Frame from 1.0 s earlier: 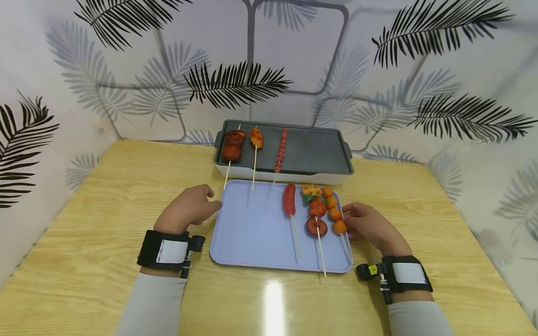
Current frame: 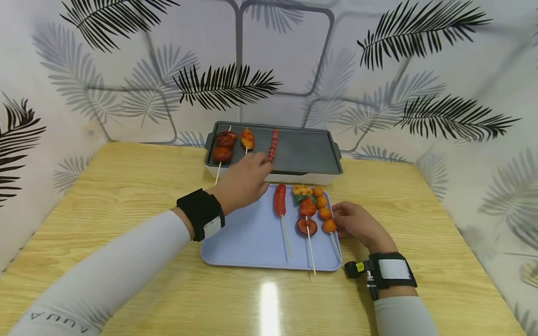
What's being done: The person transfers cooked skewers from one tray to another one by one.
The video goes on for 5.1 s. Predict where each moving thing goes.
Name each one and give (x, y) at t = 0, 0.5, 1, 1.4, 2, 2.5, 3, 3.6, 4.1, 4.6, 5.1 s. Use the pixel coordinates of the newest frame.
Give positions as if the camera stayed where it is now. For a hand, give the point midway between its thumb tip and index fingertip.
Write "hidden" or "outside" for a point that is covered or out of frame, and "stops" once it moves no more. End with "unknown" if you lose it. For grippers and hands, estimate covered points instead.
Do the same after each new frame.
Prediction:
skewer of small red meat pieces: (273, 149) (272, 154) (276, 153) (272, 153) (280, 144) (278, 146) (277, 154) (273, 161) (270, 174) (272, 188) (269, 202)
left hand: (271, 177) (268, 177) (262, 183) (262, 183) (266, 179) (265, 182) (265, 193) (262, 205) (261, 219) (259, 232) (256, 242)

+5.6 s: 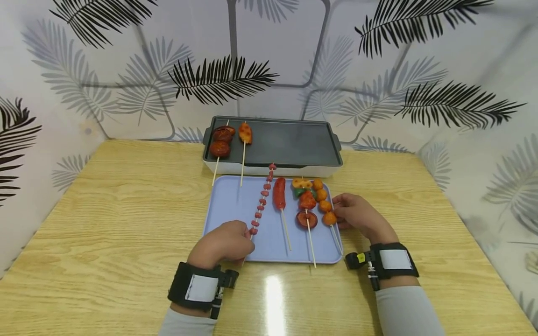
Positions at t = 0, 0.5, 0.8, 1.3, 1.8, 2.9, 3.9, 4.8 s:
left hand: (249, 241) (249, 243) (249, 243) (255, 241) (252, 237) (258, 171) (251, 160) (248, 169)

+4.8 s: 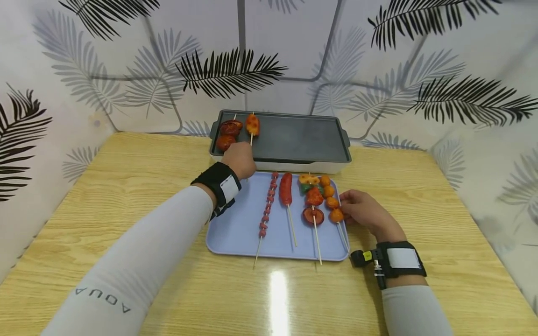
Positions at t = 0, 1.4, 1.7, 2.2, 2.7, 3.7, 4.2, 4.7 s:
orange chicken wing skewer: (252, 129) (267, 119) (274, 118) (275, 125) (264, 127) (254, 149) (260, 169) (258, 176)
left hand: (255, 165) (259, 159) (262, 159) (263, 169) (257, 173) (247, 195) (246, 212) (245, 220)

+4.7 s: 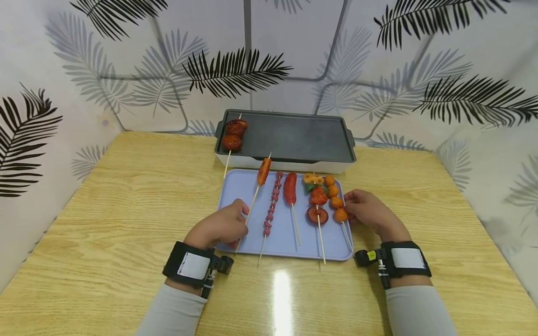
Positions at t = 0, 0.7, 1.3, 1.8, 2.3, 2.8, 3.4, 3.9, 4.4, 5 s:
orange chicken wing skewer: (263, 175) (260, 183) (262, 189) stops
left hand: (249, 218) (245, 223) (250, 225) (253, 227) (256, 222) (251, 205) (243, 183) (239, 169) (241, 162) (237, 156)

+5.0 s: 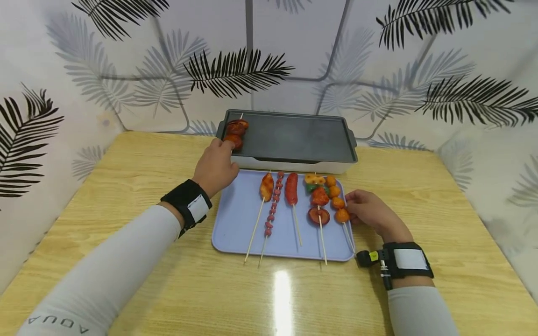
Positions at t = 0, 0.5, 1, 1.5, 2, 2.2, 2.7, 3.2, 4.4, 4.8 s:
brown mushroom skewer: (234, 139) (234, 140) (234, 140) (234, 140) (236, 138) (236, 138) (235, 138) (233, 135) (233, 143) (234, 154)
left hand: (238, 156) (237, 156) (235, 159) (231, 164) (231, 167) (232, 167) (234, 165) (234, 163) (233, 171) (235, 183)

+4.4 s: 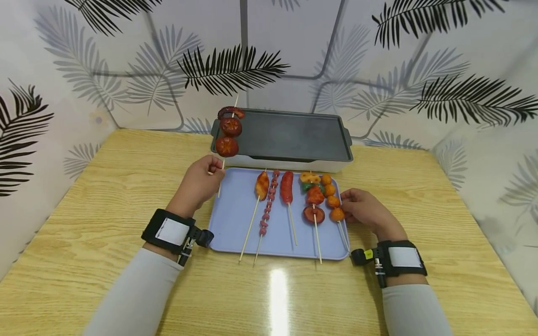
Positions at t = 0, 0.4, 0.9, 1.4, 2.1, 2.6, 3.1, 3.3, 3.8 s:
brown mushroom skewer: (228, 141) (229, 153) (232, 169) (232, 182) (225, 196) (226, 201) stops
left hand: (228, 170) (229, 182) (231, 198) (228, 209) (220, 223) (220, 227) (222, 227) stops

